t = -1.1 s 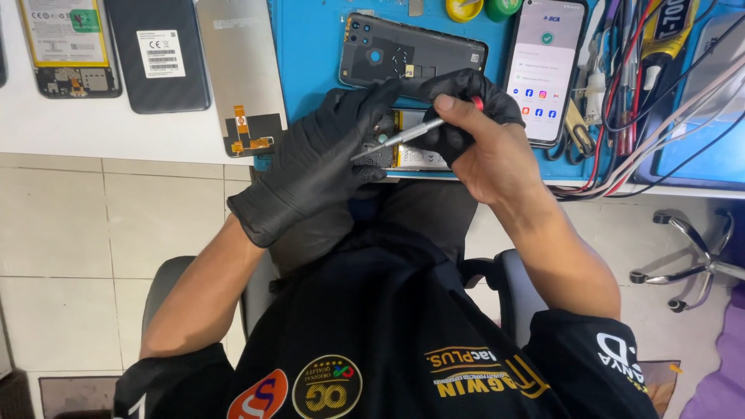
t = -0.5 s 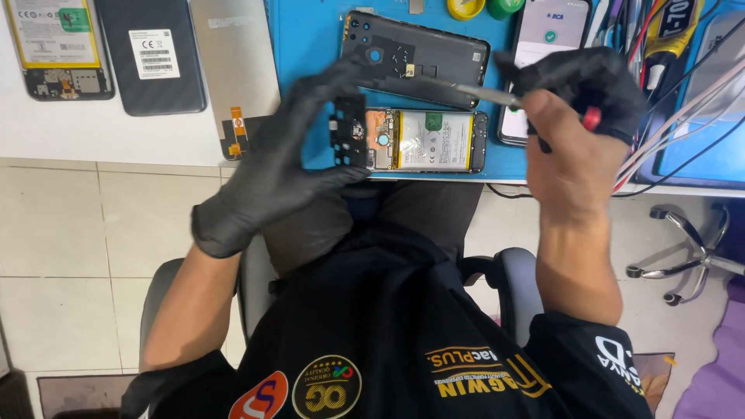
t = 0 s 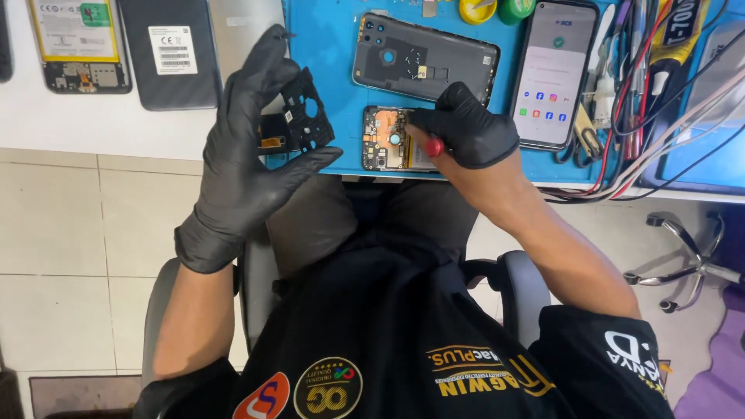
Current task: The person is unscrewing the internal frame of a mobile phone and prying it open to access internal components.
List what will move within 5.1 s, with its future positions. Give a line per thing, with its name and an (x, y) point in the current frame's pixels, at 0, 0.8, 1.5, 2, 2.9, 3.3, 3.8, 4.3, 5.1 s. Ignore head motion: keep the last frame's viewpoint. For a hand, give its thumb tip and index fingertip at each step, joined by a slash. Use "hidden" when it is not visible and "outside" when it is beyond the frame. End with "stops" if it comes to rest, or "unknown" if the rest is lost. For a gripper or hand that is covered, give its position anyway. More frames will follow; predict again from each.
red-capped silver screwdriver: (424, 139) (404, 148) (446, 68) (465, 45) (487, 61) (465, 66) (484, 59) (446, 59) (461, 50)
black plastic motherboard cover: (306, 112) (315, 108) (385, 46) (394, 57) (412, 65) stops
dark grey phone back cover: (425, 61) (425, 61) (429, 64) (437, 61) (445, 60) (438, 59) stops
left hand: (342, 152)/(288, 56) (351, 148)/(293, 41) (382, 37)/(402, 24) (386, 45)/(409, 1) (418, 44)/(449, 42) (405, 56)/(426, 38) (399, 46)/(451, 35) (424, 69)/(421, 34) (422, 57)/(426, 41)
right hand: (413, 129)/(415, 120) (424, 127)/(414, 138) (439, 75)/(459, 49) (457, 52)/(469, 39) (478, 62)/(481, 54) (459, 67)/(461, 41) (478, 67)/(491, 54) (441, 54)/(447, 49) (454, 50)/(452, 31)

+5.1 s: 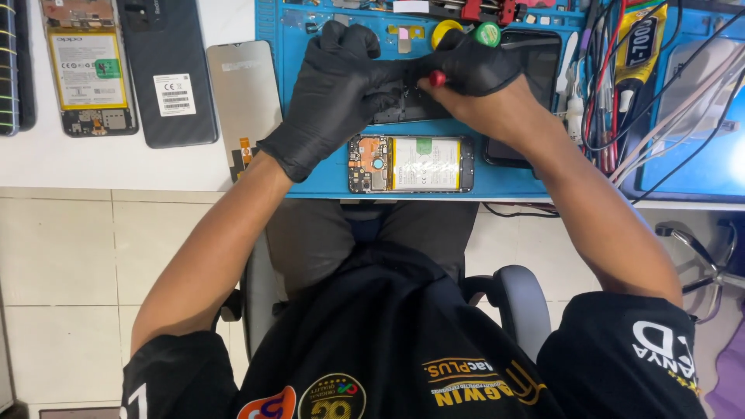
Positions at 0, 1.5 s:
red-capped silver screwdriver: (432, 80) (606, 67)
black plastic motherboard cover: (389, 95) (409, 96)
dark grey phone back cover: (410, 91) (428, 98)
left hand: (398, 88)/(400, 74) (412, 101)/(412, 71)
right hand: (426, 81)/(422, 65) (608, 72)/(605, 34)

